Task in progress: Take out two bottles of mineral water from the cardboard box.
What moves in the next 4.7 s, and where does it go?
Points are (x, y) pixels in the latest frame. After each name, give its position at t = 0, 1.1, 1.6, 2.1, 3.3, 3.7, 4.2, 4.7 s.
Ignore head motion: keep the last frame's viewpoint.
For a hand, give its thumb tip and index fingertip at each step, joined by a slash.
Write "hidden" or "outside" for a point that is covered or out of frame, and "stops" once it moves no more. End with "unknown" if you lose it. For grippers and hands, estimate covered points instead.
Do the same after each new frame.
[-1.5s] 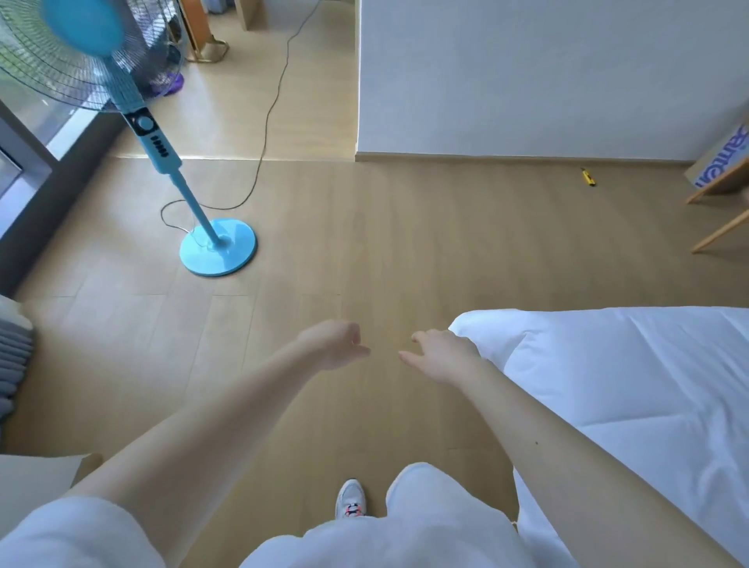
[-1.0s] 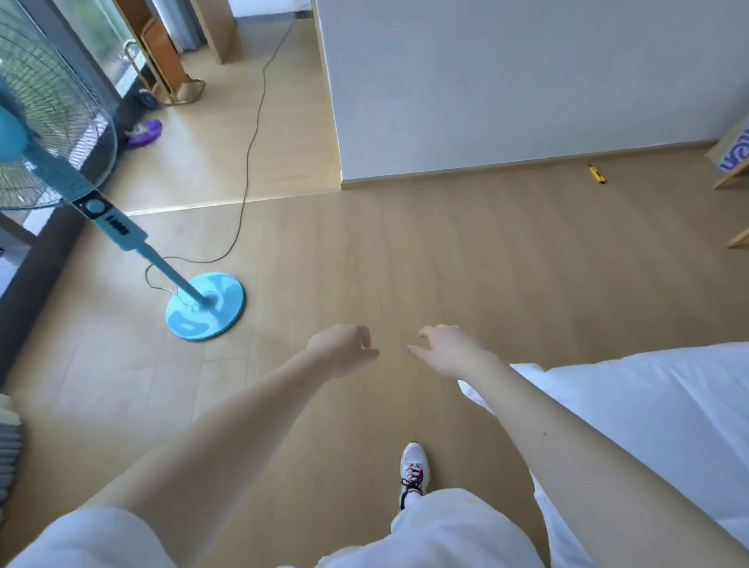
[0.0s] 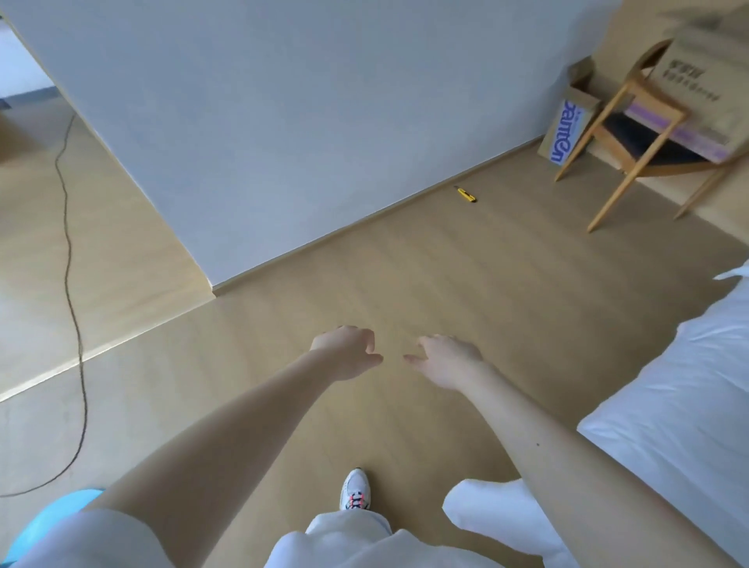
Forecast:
left hand: (379, 351)/(370, 344) (518, 173)/(509, 175) (588, 129)/(581, 133) (613, 91)/(607, 96) (717, 38)/(710, 42) (738, 14)/(731, 19) outside/(746, 16) outside/(748, 30)
right hand: (403, 353)/(419, 344) (555, 170)/(567, 177) (612, 132)/(623, 144) (634, 85)/(644, 96) (739, 30)/(747, 37) outside outside outside

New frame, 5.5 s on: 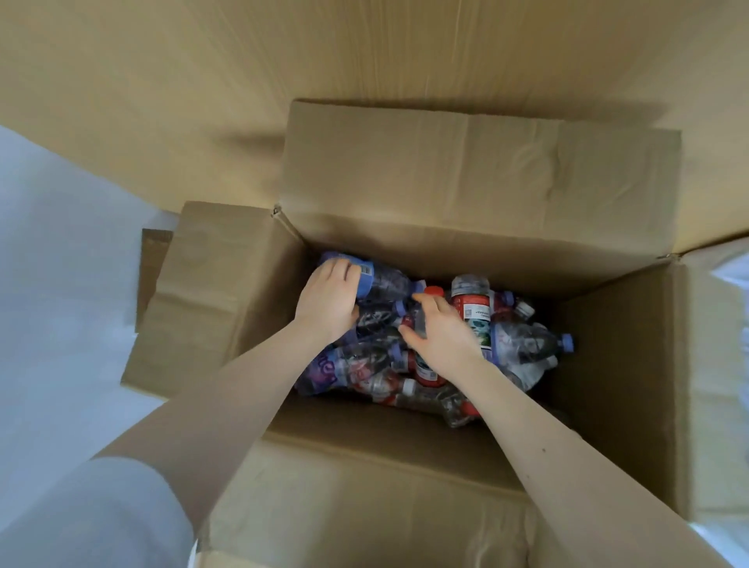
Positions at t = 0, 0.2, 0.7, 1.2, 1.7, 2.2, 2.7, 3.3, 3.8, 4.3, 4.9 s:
clear water bottle with blue label and cap: (366, 280) (369, 280) (370, 281) (357, 305) (341, 302) (344, 303) (337, 300) (336, 300) (341, 304) (361, 305) (406, 280)
clear water bottle with blue label and cap: (370, 320) (370, 320) (370, 320) (370, 320) (370, 320) (370, 320) (370, 320) (367, 328) (365, 350) (417, 345) (532, 351)
left hand: (355, 300)/(353, 262) (347, 291)/(360, 259) (337, 295)/(352, 277) (357, 342)/(337, 293) (358, 344)/(310, 307) (356, 336)/(315, 303) (348, 331)/(308, 300) (347, 331)/(308, 301) (351, 339)/(308, 303) (375, 337)/(334, 311) (428, 339)/(417, 302)
right hand: (401, 320)/(415, 289) (398, 313)/(411, 284) (401, 314)/(411, 286) (412, 319)/(420, 288) (402, 340)/(404, 307) (384, 337)/(390, 297) (384, 326)/(375, 299) (393, 332)/(392, 323) (388, 347)/(381, 320) (416, 331)/(420, 302) (578, 210)/(577, 216)

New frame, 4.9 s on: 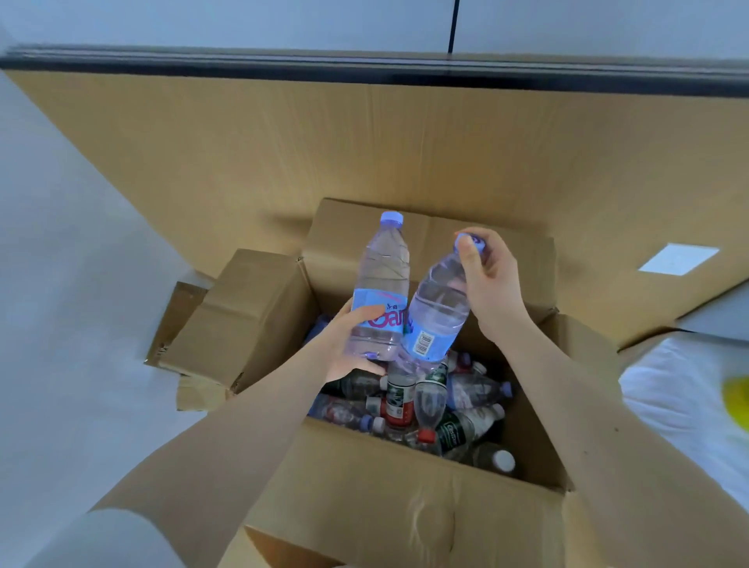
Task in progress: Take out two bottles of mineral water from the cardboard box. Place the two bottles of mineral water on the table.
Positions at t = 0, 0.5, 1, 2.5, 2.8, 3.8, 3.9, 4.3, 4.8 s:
clear water bottle with blue label and cap: (380, 293) (418, 288) (423, 316) hidden hidden hidden hidden hidden hidden
clear water bottle with blue label and cap: (439, 307) (489, 308) (500, 379) hidden hidden hidden hidden hidden hidden
left hand: (388, 315)/(386, 307) (431, 312)/(442, 320) (417, 357)/(435, 340) unknown
right hand: (458, 239)/(454, 239) (492, 216)/(494, 219) (489, 321)/(529, 298) unknown

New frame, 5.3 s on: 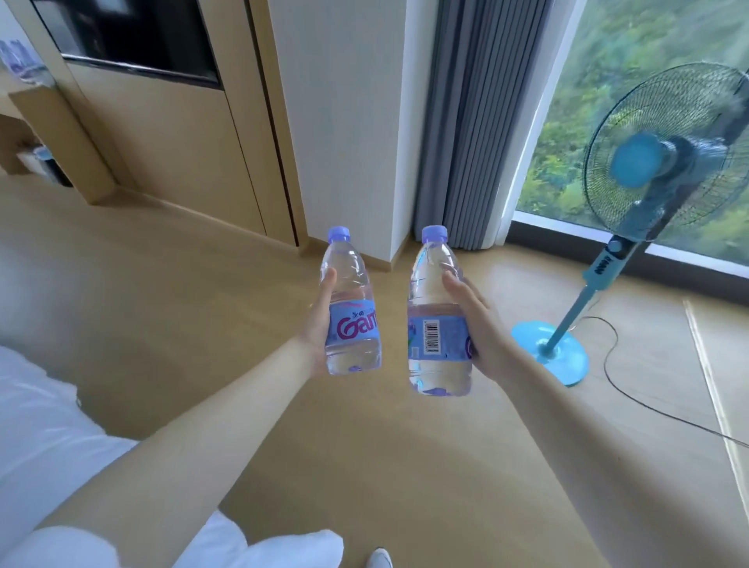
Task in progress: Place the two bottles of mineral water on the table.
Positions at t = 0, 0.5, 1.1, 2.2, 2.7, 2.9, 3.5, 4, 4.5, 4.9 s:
clear water bottle with blue label and cap: (349, 305) (325, 258) (315, 198) (164, 166) (94, 168) (75, 154) (46, 137) outside outside outside
clear water bottle with blue label and cap: (438, 315) (389, 239) (362, 178) (205, 145) (128, 145) (106, 136) (83, 126) (37, 109) outside outside
left hand: (336, 269)/(371, 304) (309, 232)/(341, 256) (298, 180)/(321, 194) (149, 152)/(176, 166) (74, 156)/(105, 166) (57, 140)/(84, 153) (30, 129)/(55, 133) outside/(13, 124) outside outside
right hand: (437, 274)/(426, 279) (385, 209)/(378, 223) (360, 150)/(348, 172) (192, 121)/(192, 138) (112, 126)/(112, 144) (88, 118)/(88, 135) (68, 111)/(68, 123) (25, 94)/(24, 105) outside outside

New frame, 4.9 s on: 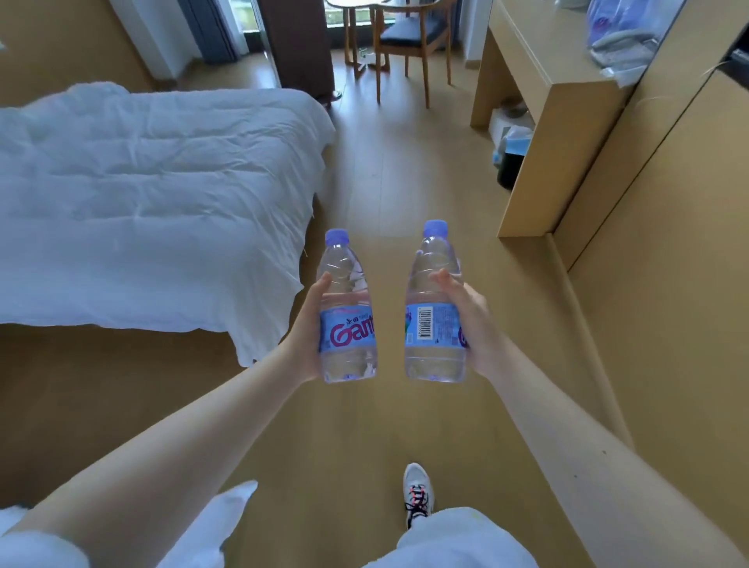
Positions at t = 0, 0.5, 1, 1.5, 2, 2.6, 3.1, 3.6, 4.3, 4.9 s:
clear water bottle with blue label and cap: (345, 309) (363, 204) (336, 151) (335, 114) (364, 74) (386, 42) (384, 12) (395, 11) outside outside
clear water bottle with blue label and cap: (435, 306) (443, 193) (403, 146) (386, 101) (406, 60) (421, 28) (416, 4) (423, 2) outside outside
left hand: (338, 280)/(372, 303) (356, 178)/(382, 201) (333, 128)/(352, 152) (332, 96)/(348, 111) (361, 54)/(376, 74) (383, 25)/(395, 43) outside/(393, 13) outside/(403, 13) outside outside
right hand: (429, 273)/(420, 280) (442, 162)/(433, 175) (399, 112)/(392, 134) (380, 65)/(379, 90) (405, 32)/(401, 51) (421, 1)/(416, 20) outside outside outside outside

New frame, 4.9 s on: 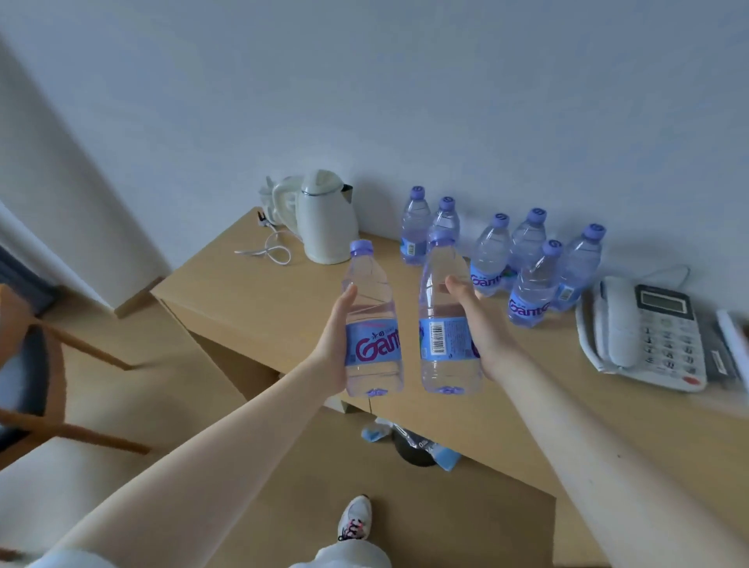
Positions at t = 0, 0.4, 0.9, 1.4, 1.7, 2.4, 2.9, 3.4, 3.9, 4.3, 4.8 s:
clear water bottle with blue label and cap: (371, 321) (380, 257) (426, 250) (434, 260) (434, 266) (439, 272) (439, 274) (439, 274) hidden hidden hidden
clear water bottle with blue label and cap: (448, 316) (449, 274) (476, 268) (477, 276) (482, 284) (483, 288) (483, 289) (483, 289) hidden hidden hidden
left hand: (361, 291)/(391, 317) (376, 226)/(398, 259) (437, 235)/(429, 244) (445, 268)/(436, 247) (446, 273)/(438, 252) (447, 281)/(442, 256) (419, 302)/(411, 290) (542, 442)/(537, 432) outside unknown
right hand: (445, 279)/(434, 286) (443, 236)/(442, 244) (456, 250)/(491, 246) (457, 272)/(490, 257) (463, 284)/(493, 265) (464, 287)/(495, 271) (477, 299)/(511, 288) (626, 458)/(662, 481) outside unknown

